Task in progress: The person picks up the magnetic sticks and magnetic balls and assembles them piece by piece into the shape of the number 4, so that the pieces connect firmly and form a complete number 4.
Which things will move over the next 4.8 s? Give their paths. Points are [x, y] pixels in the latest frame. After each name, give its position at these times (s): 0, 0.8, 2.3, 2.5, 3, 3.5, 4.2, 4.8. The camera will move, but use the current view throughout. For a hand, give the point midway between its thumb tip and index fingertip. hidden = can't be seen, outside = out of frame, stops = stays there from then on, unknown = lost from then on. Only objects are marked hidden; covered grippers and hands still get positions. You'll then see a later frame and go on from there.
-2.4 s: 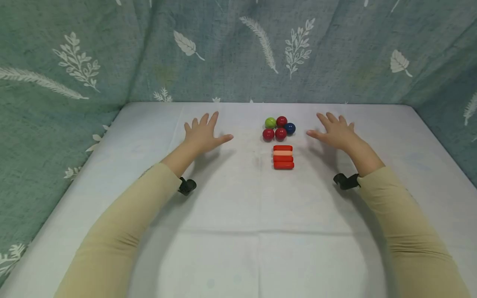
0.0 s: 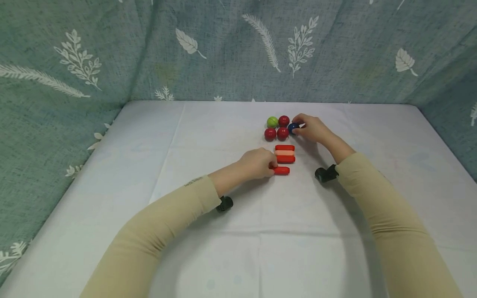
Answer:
blue magnetic ball: [294, 128] [295, 130] [290, 172] stops
left hand: [265, 171] [263, 172] [261, 173] [261, 172] [262, 172] [263, 171] [264, 167] [264, 132]
right hand: [284, 127] [285, 128] [280, 172] stops

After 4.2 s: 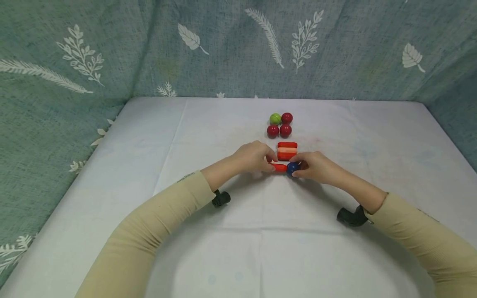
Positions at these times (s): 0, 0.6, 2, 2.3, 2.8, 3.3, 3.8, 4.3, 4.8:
red magnetic stick: [277, 167] [275, 168] [275, 168] [275, 168] [275, 168] [275, 168] [275, 169] [273, 171] [266, 173]
blue magnetic ball: [293, 169] [293, 169] [293, 168] [293, 168] [292, 168] [292, 169] [292, 169] [289, 167] [278, 163]
red magnetic ball: [273, 132] [273, 131] [261, 144] [259, 154] [258, 165] [257, 167] [258, 169] [256, 174] [252, 183]
left hand: [266, 165] [266, 129] [256, 144] [253, 154] [252, 166] [252, 168] [251, 170] [248, 173] [246, 184]
right hand: [283, 169] [282, 169] [282, 169] [282, 170] [282, 170] [282, 169] [282, 170] [280, 167] [269, 163]

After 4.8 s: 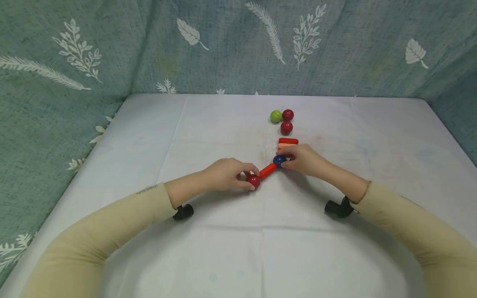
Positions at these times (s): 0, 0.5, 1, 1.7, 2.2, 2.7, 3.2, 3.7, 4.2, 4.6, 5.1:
red magnetic stick: [268, 171] [260, 169] [258, 164] stops
blue magnetic ball: [279, 161] [266, 155] [258, 150] stops
red magnetic stick: [286, 154] [286, 154] [286, 154] [286, 154] [285, 154] [282, 170] [275, 181] stops
right hand: [271, 161] [257, 155] [250, 149] [275, 147] [279, 157] [276, 172] [268, 183] [265, 182] [277, 158] [280, 130] [273, 127]

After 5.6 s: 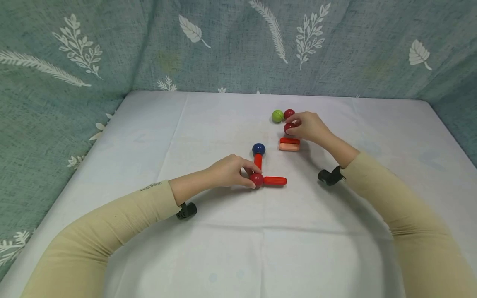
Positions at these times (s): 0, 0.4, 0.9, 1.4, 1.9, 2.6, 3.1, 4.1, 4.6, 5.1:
red magnetic ball: [290, 129] [296, 140] [300, 172] [298, 181] [295, 182] stops
right hand: [278, 128] [284, 140] [289, 172] [288, 181] [285, 182] [283, 182] [283, 182] [280, 148] [282, 156] [282, 155]

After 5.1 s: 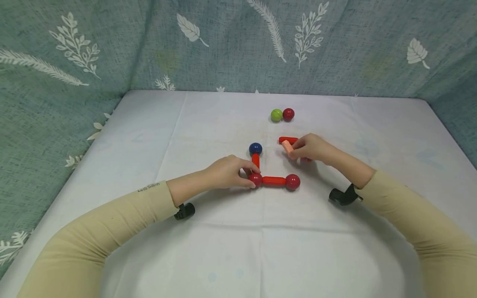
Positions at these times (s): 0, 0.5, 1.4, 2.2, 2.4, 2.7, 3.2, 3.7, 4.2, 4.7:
peach magnetic stick: [288, 149] [292, 155] [293, 162] stops
left hand: [248, 181] [248, 181] [248, 181] [248, 181] [248, 181] [248, 181] [274, 178] [277, 182] stops
right hand: [281, 154] [283, 159] [285, 164] [284, 165] [283, 165] [283, 165] [283, 165] [284, 165] [285, 163] [295, 127]

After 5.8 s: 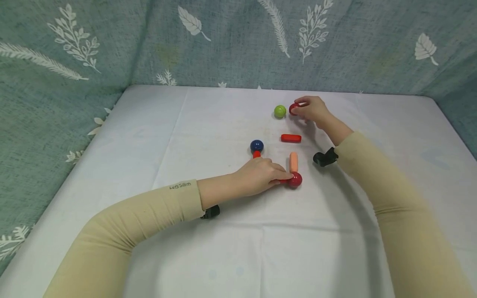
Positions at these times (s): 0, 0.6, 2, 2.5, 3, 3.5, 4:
red magnetic stick: [281, 181] [281, 181] [281, 181] [281, 181] [281, 181] [277, 178] [271, 176]
red magnetic ball: [294, 109] [299, 132] [293, 148] [293, 148] [292, 148] [291, 148] [287, 146]
right hand: [285, 107] [290, 131] [285, 145] [285, 145] [284, 145] [284, 145] [287, 137]

